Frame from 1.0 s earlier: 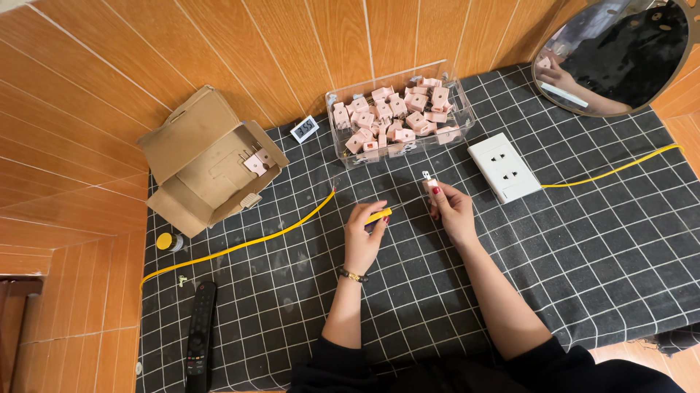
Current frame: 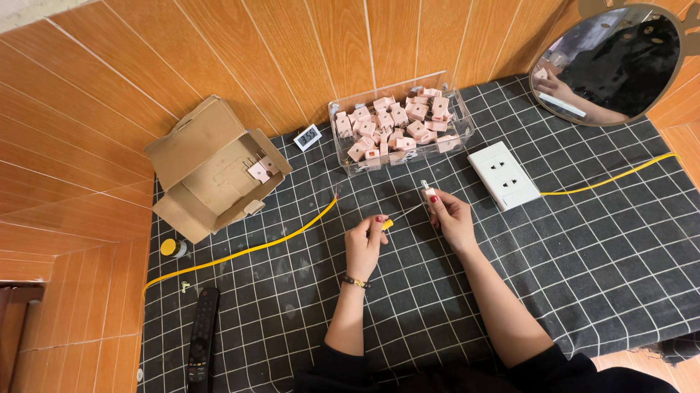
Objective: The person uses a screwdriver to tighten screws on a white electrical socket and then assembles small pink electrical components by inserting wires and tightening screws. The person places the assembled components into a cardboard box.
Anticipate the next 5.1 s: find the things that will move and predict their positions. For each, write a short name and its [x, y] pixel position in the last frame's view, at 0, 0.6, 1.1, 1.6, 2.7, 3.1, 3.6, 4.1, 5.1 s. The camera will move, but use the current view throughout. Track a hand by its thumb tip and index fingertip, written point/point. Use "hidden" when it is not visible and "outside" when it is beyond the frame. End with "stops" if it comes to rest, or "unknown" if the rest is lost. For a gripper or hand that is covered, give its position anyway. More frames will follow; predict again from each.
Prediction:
pink plug housing: [429, 194] [433, 192] [430, 193] [429, 193] [430, 192] [429, 193] [428, 191] [425, 193] [404, 200]
right hand: [434, 196]/[427, 190] [437, 193]/[430, 188] [434, 194]/[428, 190] [433, 196]/[428, 191] [433, 195]/[427, 190] [430, 195]/[427, 189] [426, 198]/[429, 185] [421, 201]/[427, 186] [449, 191]/[473, 176]

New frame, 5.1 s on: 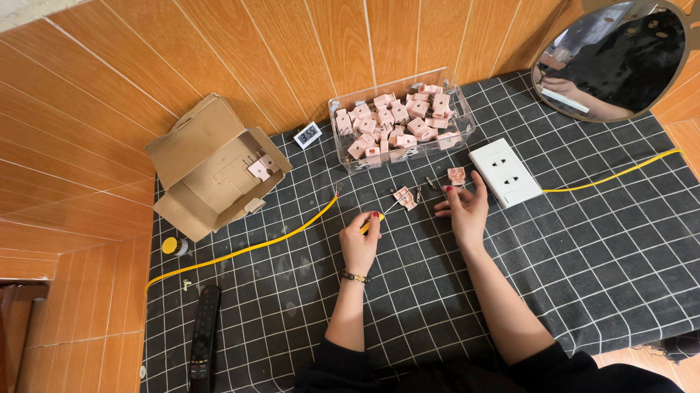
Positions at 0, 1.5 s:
yellow-handled screwdriver: [378, 217] [357, 214]
pink plug housing: [405, 198] [376, 191]
left hand: [376, 215]/[380, 215] [355, 213]/[358, 210]
right hand: [451, 188]/[474, 173] [431, 198]/[429, 184]

